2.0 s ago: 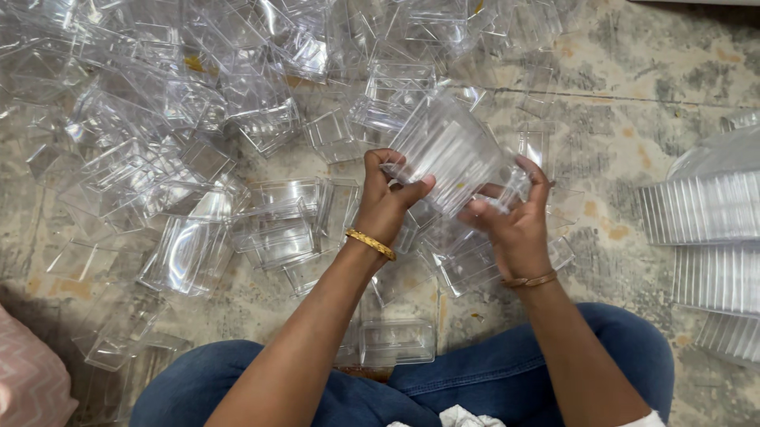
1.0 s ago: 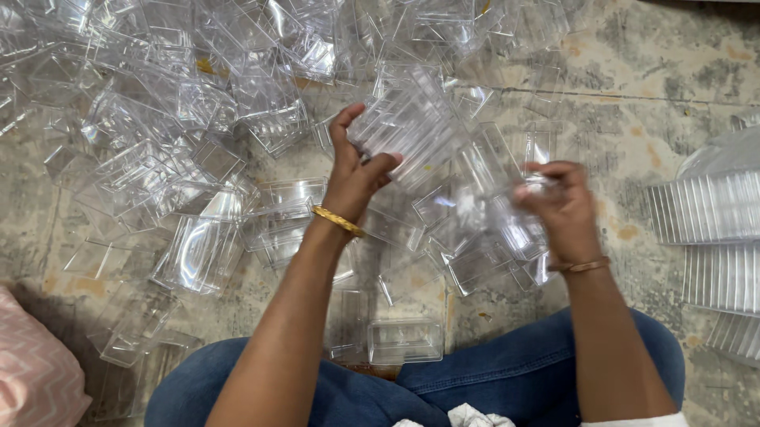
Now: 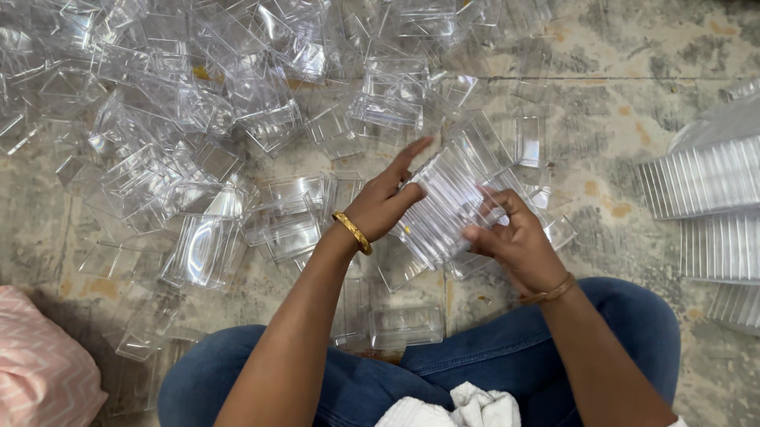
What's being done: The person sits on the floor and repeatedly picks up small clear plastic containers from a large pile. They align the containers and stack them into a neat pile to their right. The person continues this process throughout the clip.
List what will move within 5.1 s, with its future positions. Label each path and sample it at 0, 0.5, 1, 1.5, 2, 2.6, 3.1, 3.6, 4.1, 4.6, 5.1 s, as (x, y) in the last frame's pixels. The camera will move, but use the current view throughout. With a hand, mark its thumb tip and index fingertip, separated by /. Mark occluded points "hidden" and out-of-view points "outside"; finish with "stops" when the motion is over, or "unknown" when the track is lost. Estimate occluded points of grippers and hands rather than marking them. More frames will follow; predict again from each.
stack of clear plastic containers: (445, 208) (485, 265) (428, 260) (428, 249) (440, 249) (428, 292) (427, 296) (384, 307) (397, 285) (425, 270) (408, 234)
left hand: (422, 199)/(428, 147) (445, 268)/(440, 227) (391, 267)/(386, 231) (374, 246)/(381, 214) (396, 243)/(393, 216) (385, 290)/(397, 261) (385, 271)/(393, 256) (370, 291)/(364, 262) (393, 261)/(384, 238) (403, 260)/(400, 230) (393, 217)/(394, 173)
right hand: (476, 234)/(488, 219) (495, 294)/(522, 284) (422, 302)/(457, 264) (435, 283)/(463, 274) (451, 278)/(471, 273) (461, 308)/(469, 256) (462, 336)/(475, 305) (424, 332)/(424, 323) (502, 289)/(505, 284) (481, 290)/(480, 285) (528, 188)/(529, 198)

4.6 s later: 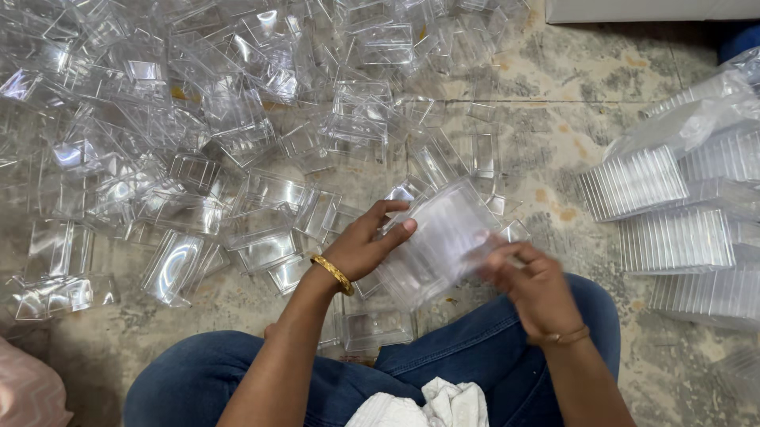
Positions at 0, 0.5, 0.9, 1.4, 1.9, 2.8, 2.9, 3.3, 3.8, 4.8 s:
stack of clear plastic containers: (433, 243) (415, 198) (403, 194) (370, 148) (391, 191) (273, 133) (264, 146) (187, 181) (121, 166) (221, 137)
clear rectangular plastic container: (380, 329) (380, 329) (380, 329) (380, 329) (380, 329) (380, 329) (380, 329) (380, 329) (371, 326) (351, 319)
clear plastic container: (483, 155) (483, 155) (483, 155) (483, 155) (435, 180) hidden hidden hidden hidden hidden
left hand: (414, 229)/(403, 205) (401, 181)/(394, 144) (394, 169)/(398, 138) (351, 127)/(358, 96) (381, 152)/(384, 127) (218, 111)/(222, 98) (208, 123)/(213, 109) (122, 160)/(138, 135) (42, 145)/(80, 120) (168, 109)/(174, 93)
right hand: (494, 259)/(491, 255) (526, 157)/(524, 171) (484, 188)/(479, 175) (483, 108)/(496, 89) (453, 159)/(441, 151) (470, 244)/(449, 223) (472, 232)/(462, 223) (471, 258)/(477, 229) (299, 381)/(294, 336) (286, 316)/(289, 295)

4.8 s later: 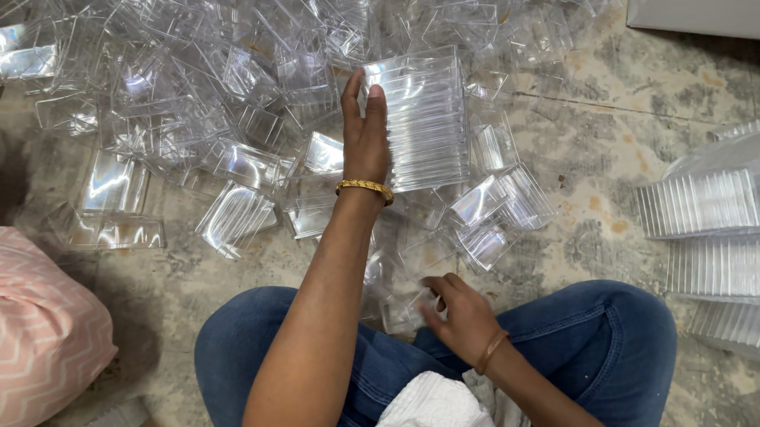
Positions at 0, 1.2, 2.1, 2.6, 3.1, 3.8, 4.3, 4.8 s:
stack of clear plastic containers: (418, 121) (442, 169) (520, 183) (528, 173) (638, 193) (689, 201) stops
stack of clear plastic containers: hidden hidden hidden hidden hidden hidden (475, 157) (502, 187)
left hand: (373, 85)/(358, 67) (432, 105)/(422, 83) (502, 138)/(491, 103) (481, 128)/(512, 132) (465, 195)/(444, 183) (467, 192)/(474, 169) (460, 112)/(479, 97) (482, 130)/(499, 132)
right hand: (424, 307)/(425, 285) (482, 204)/(481, 195) (509, 237)/(525, 200) (563, 225)/(610, 172) (691, 217)/(665, 195) (727, 215)/(721, 204) (547, 211)/(542, 196) (510, 191)/(502, 170)

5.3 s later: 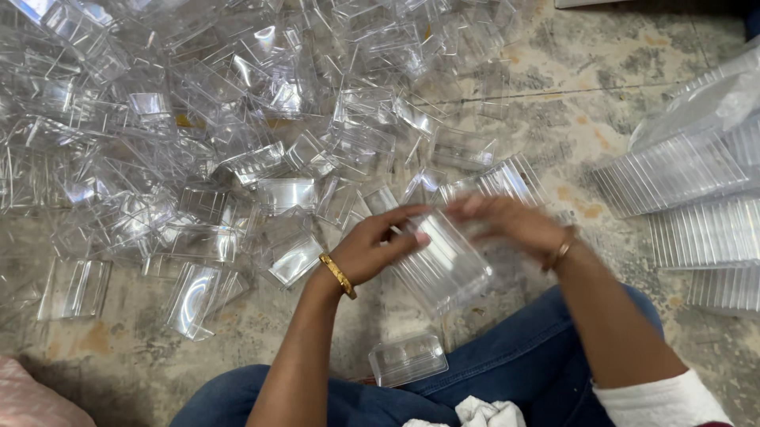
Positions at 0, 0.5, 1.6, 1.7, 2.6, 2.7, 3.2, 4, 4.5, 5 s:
stack of clear plastic containers: (439, 261) (412, 239) (438, 216) (430, 210) (411, 209) (416, 221) (426, 218) (378, 185) (461, 322) (439, 301)
few nested clear plastic containers: (511, 183) (519, 158) hidden hidden hidden hidden hidden hidden hidden hidden
left hand: (419, 239)/(421, 207) (403, 213)/(396, 189) (421, 214)/(419, 158) (417, 205)/(416, 151) (388, 197)/(388, 143) (389, 209)/(390, 150) (387, 215)/(386, 152) (364, 196)/(314, 136) (449, 266)/(455, 218) (427, 254)/(444, 212)
right hand: (474, 219)/(459, 218) (540, 184)/(552, 152) (479, 200)/(479, 170) (469, 198)/(469, 169) (492, 167)/(483, 143) (483, 193)/(468, 172) (492, 204)/(493, 162) (437, 288)/(449, 226) (550, 244)/(574, 210) (524, 255)/(501, 243)

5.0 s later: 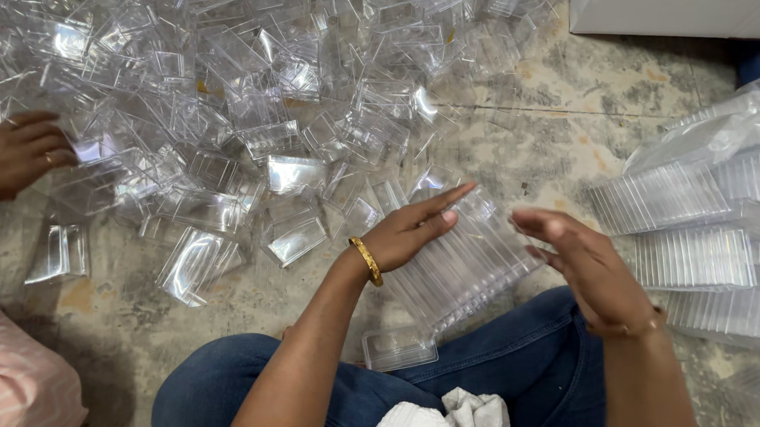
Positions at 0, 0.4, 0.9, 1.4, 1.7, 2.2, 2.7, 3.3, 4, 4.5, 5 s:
stack of clear plastic containers: (461, 263) (425, 242) (390, 183) (330, 207) (337, 204) (413, 276) (455, 252) (482, 271) (494, 233) (642, 178) hidden
clear plastic container: hidden hidden (472, 210) (472, 210) (463, 195) (470, 194) hidden hidden hidden hidden hidden
left hand: (458, 216)/(472, 185) (419, 188)/(423, 158) (336, 160)/(350, 135) (305, 166)/(379, 140) (334, 162)/(392, 152) (434, 215)/(466, 237) (408, 185)/(422, 168) (398, 190)/(434, 188) (409, 205)/(424, 208) (411, 189)/(414, 180) outside
right hand: (544, 227)/(519, 220) (578, 223)/(580, 199) (393, 383)/(378, 348) (396, 341)/(378, 314) (477, 197)/(473, 186) (496, 196)/(482, 196) (521, 262)/(546, 182) (507, 286)/(470, 245) (454, 265)/(476, 238) (613, 189)/(625, 192) outside

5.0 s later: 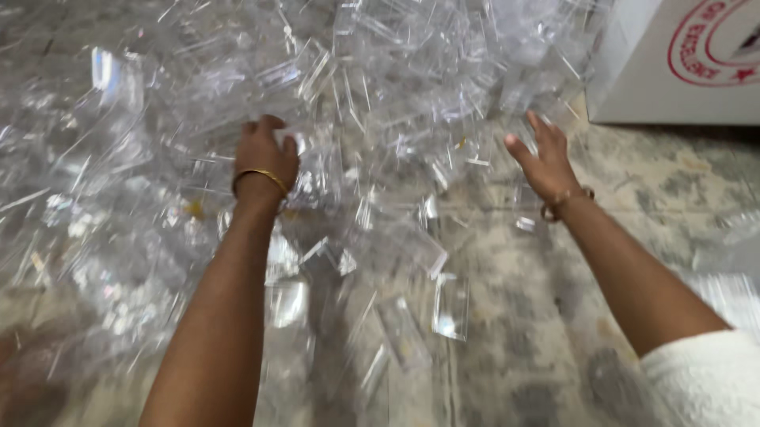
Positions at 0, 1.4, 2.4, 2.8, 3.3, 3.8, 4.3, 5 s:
short stack of clear plastic containers: hidden hidden (399, 206) (367, 193) (393, 195) (406, 226) (386, 226) (387, 207)
clear container with yellow tape: hidden hidden hidden hidden hidden (458, 179) (430, 194) (454, 196)
left hand: (288, 137)/(277, 120) (361, 180)/(352, 160) (393, 175)/(400, 162) (363, 162)/(357, 166) (383, 165)/(381, 170) (407, 184)/(420, 187) (389, 174)/(415, 177) (371, 157)/(380, 155)
right hand: (507, 137)/(529, 109) (424, 196)/(429, 172) (415, 196)/(405, 199) (408, 198)/(436, 167) (417, 179)/(427, 153) (457, 183)/(475, 154) (444, 178)/(445, 184) (475, 172)/(472, 180)

